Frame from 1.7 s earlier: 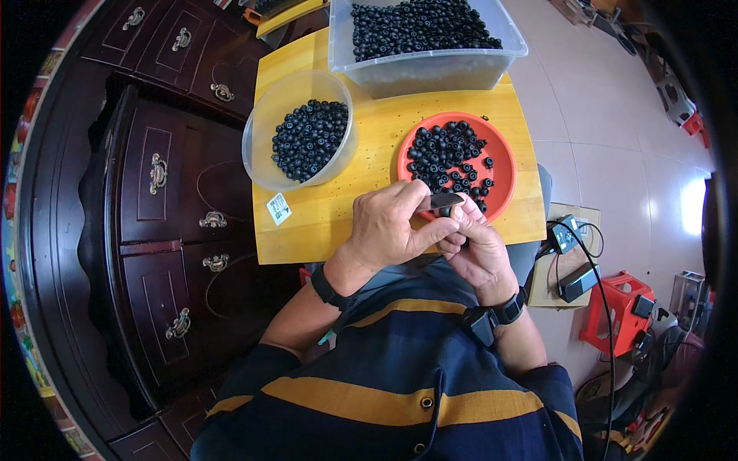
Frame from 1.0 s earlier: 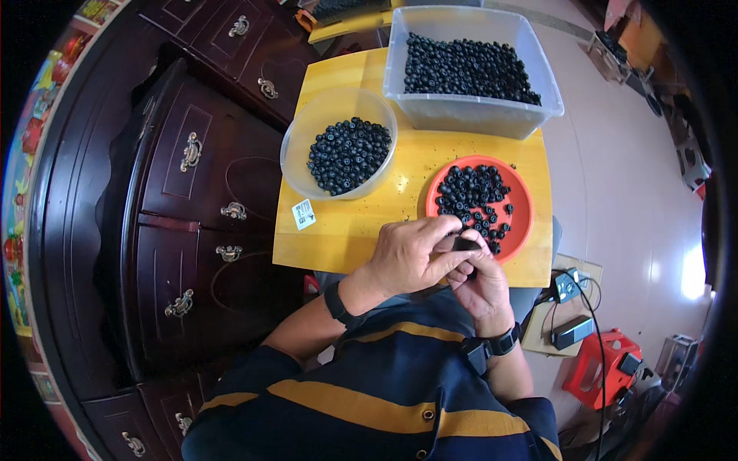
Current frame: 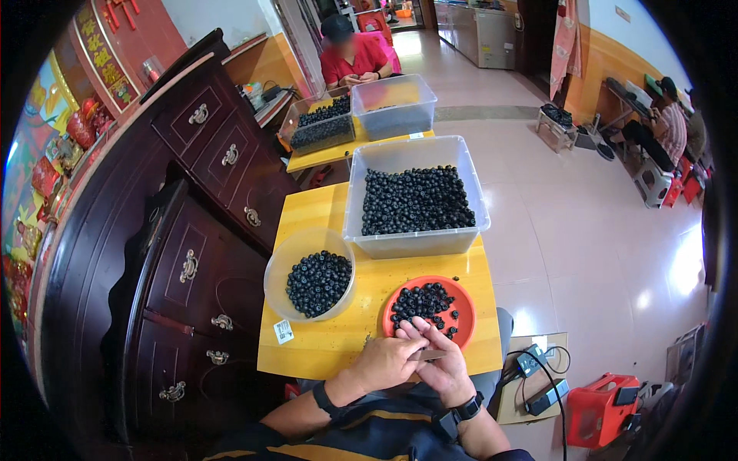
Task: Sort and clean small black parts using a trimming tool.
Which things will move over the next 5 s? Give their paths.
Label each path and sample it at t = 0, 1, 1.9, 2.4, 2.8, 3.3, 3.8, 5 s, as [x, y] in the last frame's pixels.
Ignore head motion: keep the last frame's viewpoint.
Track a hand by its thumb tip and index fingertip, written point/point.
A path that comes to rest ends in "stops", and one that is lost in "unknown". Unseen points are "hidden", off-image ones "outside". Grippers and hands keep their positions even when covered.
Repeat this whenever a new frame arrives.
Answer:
small metal trimming knife: [427, 355] [414, 360] [417, 371] [408, 328] [416, 334] [427, 335] [396, 324] [409, 353]
left hand: [420, 359]/[424, 345] [413, 361]/[420, 344] [413, 361]/[417, 341] [406, 341]/[401, 334] [424, 337]/[412, 338] [435, 344]/[412, 339] [399, 328]/[395, 317] [417, 364]/[416, 348]
right hand: [434, 326]/[416, 321] [428, 344]/[422, 344] [430, 335]/[420, 342] [455, 326]/[445, 327] [449, 329]/[438, 332] [440, 332]/[436, 333] [439, 326]/[424, 330] [424, 352]/[414, 347]

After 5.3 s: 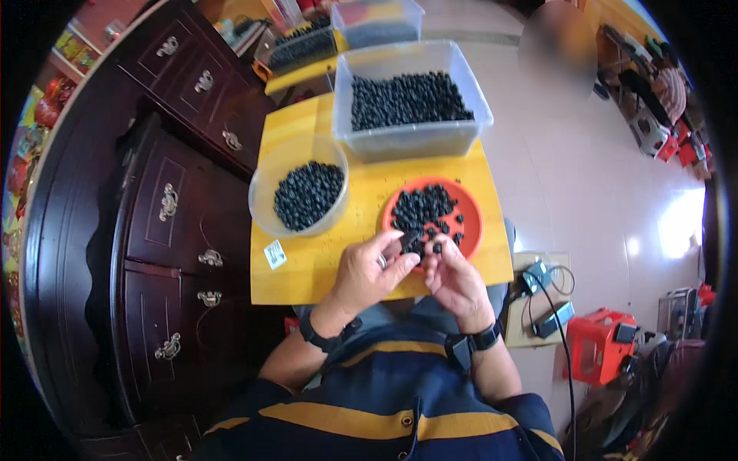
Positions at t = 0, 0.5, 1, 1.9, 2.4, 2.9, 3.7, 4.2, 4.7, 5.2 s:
small metal trimming knife: [406, 240] [417, 246] [421, 249] [419, 247] [416, 251] [286, 198] [393, 241] stops
left hand: [414, 258]/[404, 239] [430, 263]/[405, 258] [432, 263]/[406, 258] [434, 262]/[405, 256] [430, 260]/[411, 254] [308, 190]/[298, 174] [398, 252]/[383, 255] [400, 252]/[389, 256] stops
right hand: [451, 245]/[438, 238] [446, 249]/[435, 239] [437, 248]/[430, 249] [435, 246]/[432, 250] [432, 246]/[426, 247] [453, 243]/[449, 234] [433, 252]/[444, 225] [420, 265]/[432, 241] [421, 263]/[430, 245] [422, 267]/[434, 252]

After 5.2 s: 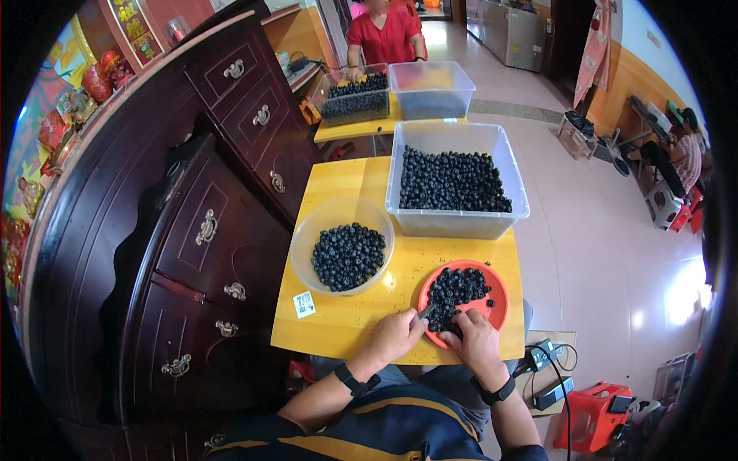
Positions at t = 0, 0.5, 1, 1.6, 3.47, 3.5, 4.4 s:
small metal trimming knife: [423, 312] [423, 312] [424, 309] [425, 312] [415, 345] [415, 345] [406, 333]
handful of small black parts: [454, 328] [462, 317] [470, 308] [481, 311] [444, 337] stops
left hand: [426, 321]/[414, 326] [425, 320]/[415, 325] [425, 320]/[415, 325] [427, 322]/[415, 326] [435, 343]/[437, 331] [436, 343]/[437, 332] [426, 332]/[420, 327]
right hand: [443, 336]/[456, 323] [456, 325]/[465, 315] [464, 308]/[475, 303] [465, 305]/[472, 301] [458, 311]/[439, 299] [458, 311]/[439, 299] [456, 307]/[443, 313]

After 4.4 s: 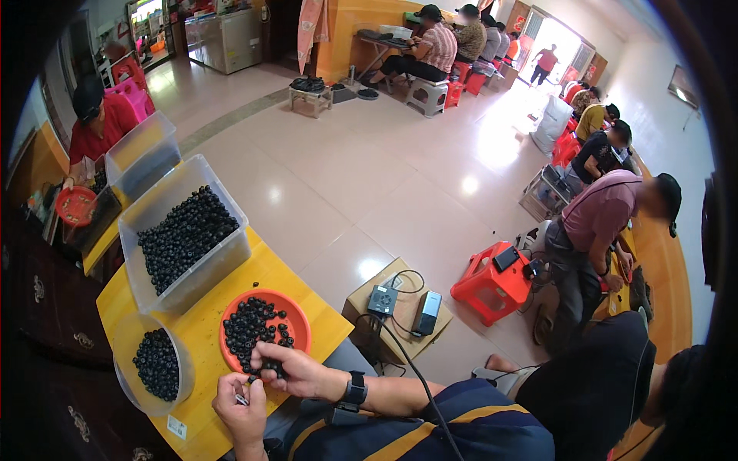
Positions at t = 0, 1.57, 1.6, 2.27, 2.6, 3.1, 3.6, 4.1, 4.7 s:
small metal trimming knife: [241, 395] [248, 360] [247, 360] [260, 355] [265, 355] [264, 357] [270, 357] [265, 357] [216, 369]
handful of small black parts: [273, 368] [295, 365] [295, 364] [294, 362] [296, 365] [297, 366] [297, 364] [294, 367] [284, 356]
small black round part: [253, 378] [276, 361] [277, 358] [275, 354] [276, 359] [276, 360] hidden hidden hidden
left hand: [254, 382]/[244, 382] [269, 365]/[268, 366] [269, 364]/[270, 366] [269, 362]/[261, 366] [280, 363]/[268, 356] [281, 361]/[263, 367] [281, 359]/[264, 371] [274, 362]/[260, 351] [228, 372]/[212, 360]
right hand: [260, 341]/[255, 354] [276, 346]/[275, 352] [277, 345]/[275, 351] [275, 342]/[273, 349] [275, 346]/[273, 352] [274, 348]/[273, 353] [275, 344]/[276, 347] [274, 347]/[270, 352] [280, 324]/[253, 337]

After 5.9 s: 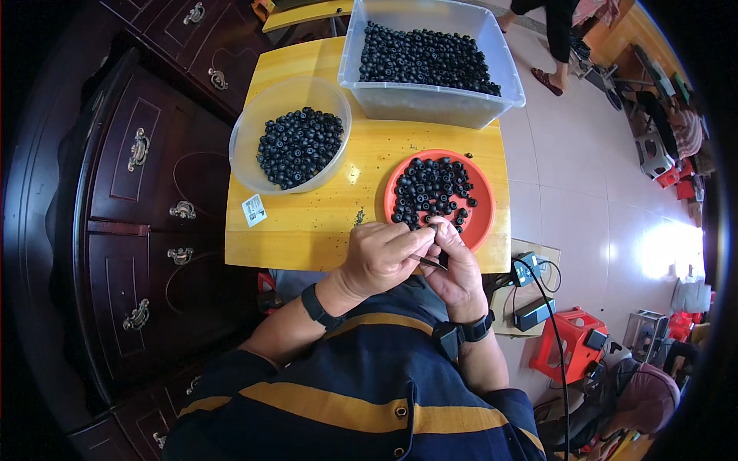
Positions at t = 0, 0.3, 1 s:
small metal trimming knife: [427, 262] [420, 226] [423, 229]
left hand: [424, 237]/[431, 229] [432, 242]/[418, 229] [433, 246]/[410, 236]

